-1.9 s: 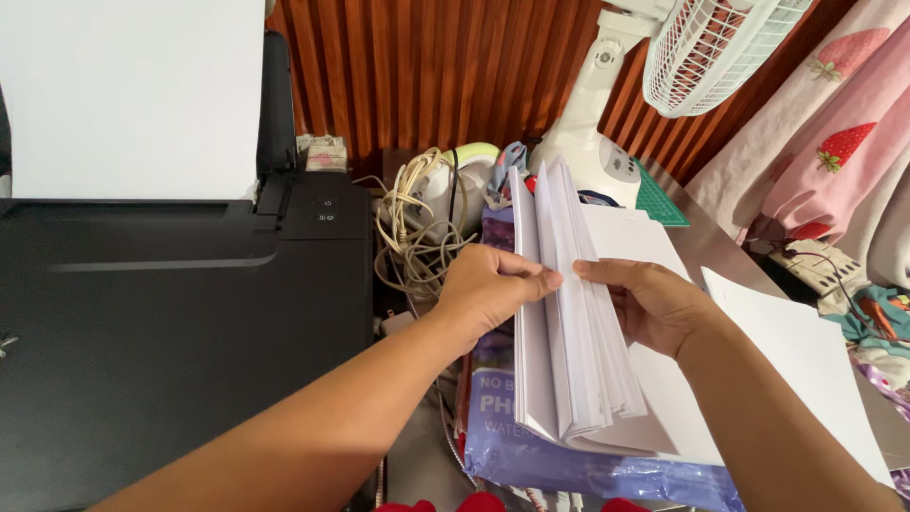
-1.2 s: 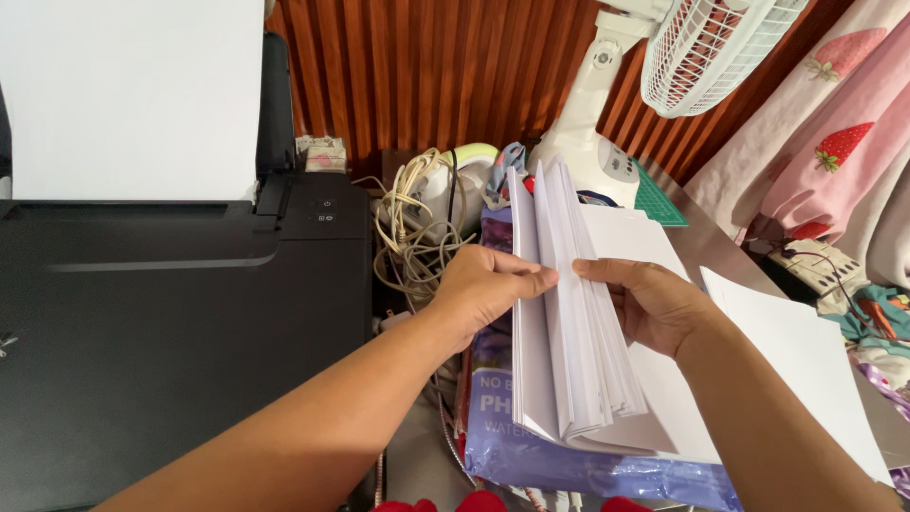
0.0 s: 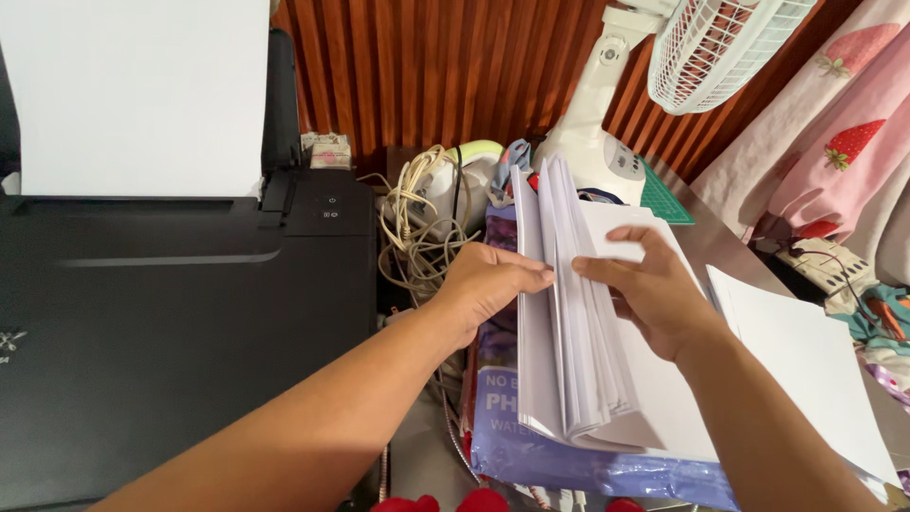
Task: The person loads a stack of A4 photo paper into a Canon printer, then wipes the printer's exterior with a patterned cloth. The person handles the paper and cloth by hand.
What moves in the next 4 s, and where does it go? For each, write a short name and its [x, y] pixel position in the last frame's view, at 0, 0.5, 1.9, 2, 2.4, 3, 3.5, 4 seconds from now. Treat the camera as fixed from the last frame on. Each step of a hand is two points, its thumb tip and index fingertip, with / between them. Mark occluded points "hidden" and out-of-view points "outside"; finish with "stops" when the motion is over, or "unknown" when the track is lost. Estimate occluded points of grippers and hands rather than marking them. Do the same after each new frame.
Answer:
stack of white paper: [600, 327] [615, 331] [602, 330] [601, 331] [604, 330] [627, 328] [613, 327] [611, 324]
white paper sheet: hidden hidden [550, 332] [548, 333] [545, 327] [402, 240] [106, 72] [128, 82]
left hand: [547, 279]/[548, 274] [538, 285]/[543, 287] [565, 278]/[544, 286] [567, 282]/[546, 301] [555, 284]/[556, 292] [311, 166]/[311, 161] outside [12, 114]/[1, 103]
right hand: [574, 262]/[599, 237] [566, 272]/[550, 258] [590, 289]/[576, 284] [589, 288]/[572, 284] [570, 315]/[562, 269] [545, 307]/[565, 247] [516, 311]/[549, 263] [516, 309]/[551, 262]

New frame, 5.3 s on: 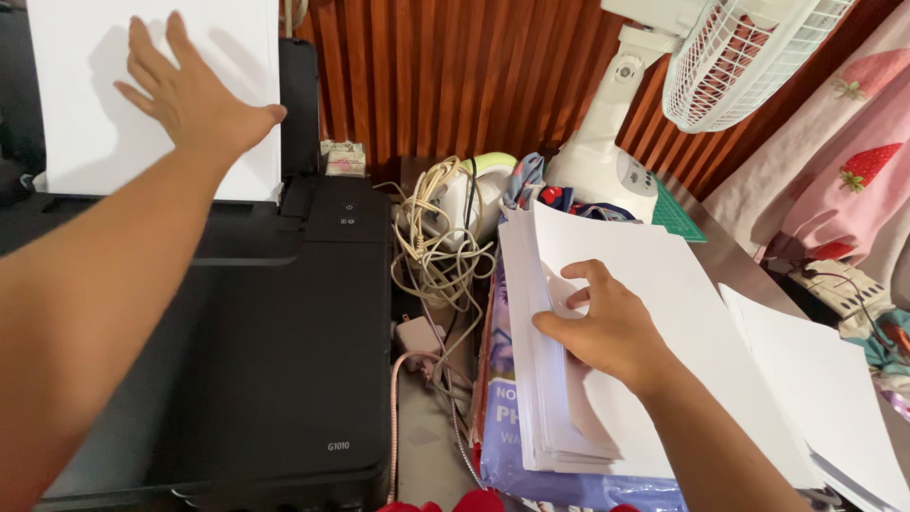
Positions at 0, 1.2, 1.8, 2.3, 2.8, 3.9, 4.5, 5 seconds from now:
stack of white paper: [633, 334] [623, 336] [620, 337] [637, 347] [657, 338] [645, 338] [653, 340] [658, 337]
white paper sheet: [159, 88] [194, 112] stops
white paper sheet: hidden hidden hidden hidden hidden hidden [640, 339] [622, 343]
left hand: [282, 105]/[168, 13] [408, 246]/[422, 244] [552, 303]/[551, 291] [613, 266]/[602, 242] [659, 273]/[645, 249] [653, 282]/[627, 262] [643, 279]/[635, 280] [638, 270]/[620, 270]
right hand: [538, 317]/[571, 275] [702, 291]/[732, 284] [674, 300]/[714, 299] [679, 308]/[704, 268] [699, 256]/[670, 272] [667, 280]/[648, 283] [680, 272]/[654, 281] [677, 283]/[650, 286]

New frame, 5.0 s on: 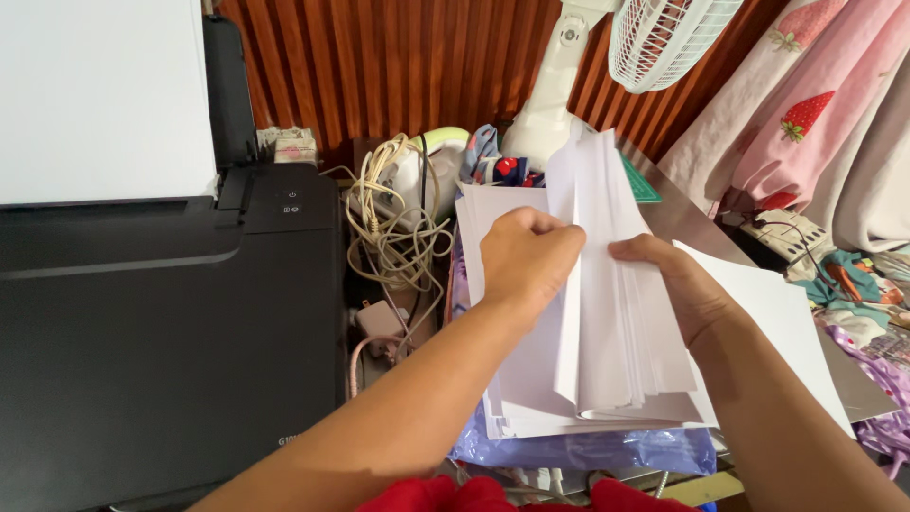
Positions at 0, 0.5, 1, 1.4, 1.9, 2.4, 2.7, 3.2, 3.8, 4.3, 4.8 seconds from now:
stack of white paper: [604, 302] [593, 313] [585, 312] [577, 305] [578, 306] [581, 304] stops
white paper sheet: [569, 310] [550, 317] [514, 300] [305, 195] [54, 75] [45, 85] [30, 94] [66, 92] [86, 95] [76, 100] [76, 100]
left hand: [579, 236]/[564, 238] [557, 256]/[546, 259] [517, 252]/[518, 249] [234, 100]/[232, 101] outside outside outside outside [8, 173]/outside [429, 221]/[402, 204] [519, 283]/[478, 279]
right hand: [620, 247]/[598, 252] [594, 252]/[593, 259] [521, 288]/[549, 239] [510, 283]/[532, 234] [476, 310]/[495, 249] [471, 310]/[494, 251] [469, 310]/[494, 250] [471, 308]/[495, 249] [445, 295]/[495, 246] [705, 227]/[723, 257] [695, 242]/[696, 281]

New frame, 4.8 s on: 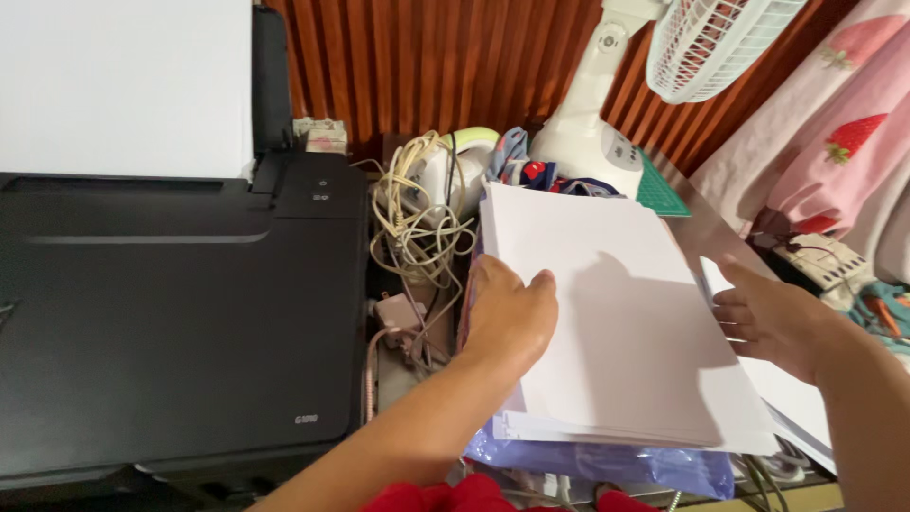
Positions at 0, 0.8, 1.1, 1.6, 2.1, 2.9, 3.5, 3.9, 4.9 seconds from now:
stack of white paper: [604, 310] [629, 314] [632, 322] [627, 320] [625, 320] [624, 320] [626, 323] stops
left hand: [543, 285]/[501, 279] [679, 271]/[629, 233] [672, 288]/[628, 238] [657, 264]/[607, 234] [655, 262]/[599, 228] [649, 270]/[620, 239] [644, 273]/[606, 226] [649, 283]/[606, 222] [610, 250]/[612, 245]
right hand: [724, 258]/[721, 298] [658, 302]/[673, 270] [684, 255]/[661, 257] [672, 264]/[650, 264] [669, 264]/[650, 263] [670, 260]/[648, 262] [663, 263]/[650, 262] [662, 252]/[647, 259] [649, 269]/[643, 267]

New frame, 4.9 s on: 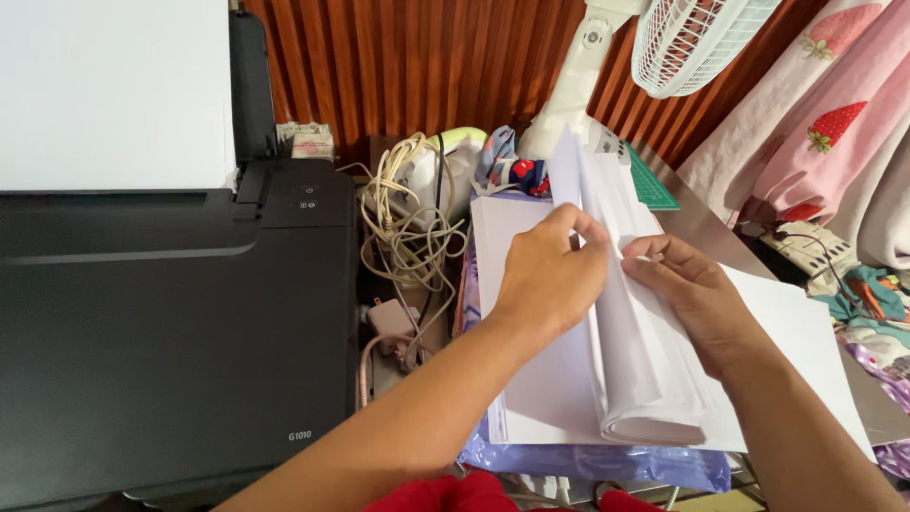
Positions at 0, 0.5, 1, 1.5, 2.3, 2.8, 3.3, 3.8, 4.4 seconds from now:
stack of white paper: [619, 320] [603, 313] [589, 314] [601, 309] [575, 307] stops
white paper sheet: [594, 306] [555, 310] [524, 311] [408, 171] [81, 71] [84, 74] [94, 76] stops
left hand: [594, 247]/[596, 241] [562, 236]/[566, 247] [521, 274]/[511, 265] [354, 109]/[335, 117] outside outside outside outside outside
right hand: [635, 263]/[629, 261] [597, 256]/[591, 246] [538, 290]/[528, 231] [519, 283]/[539, 203] [478, 315]/[497, 240] stops

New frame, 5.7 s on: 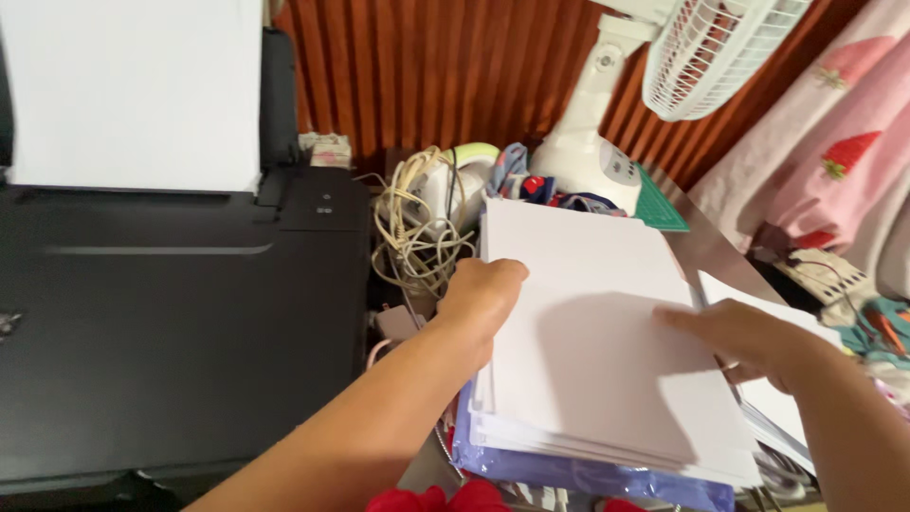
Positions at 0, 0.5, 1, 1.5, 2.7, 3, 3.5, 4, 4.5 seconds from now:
stack of white paper: [594, 330] [592, 334] [600, 328] [631, 258] [610, 142] [694, 186] [659, 193] [651, 207] [645, 197]
left hand: [520, 274]/[502, 281] [518, 297]/[489, 287] [512, 290]/[503, 292] [511, 213]/[426, 146] [473, 78]/[444, 81] [607, 163]/[577, 145] [557, 122]/[524, 112] [518, 125]/[489, 115] [514, 120]/[495, 119]
right hand: [656, 317]/[673, 344] [661, 326]/[685, 369] [661, 332]/[689, 358] [690, 242]/[710, 201] [754, 173]/[766, 145] [788, 191]/[817, 169] [824, 176]/[838, 162] [853, 196]/[856, 174] [849, 181]/[833, 159]

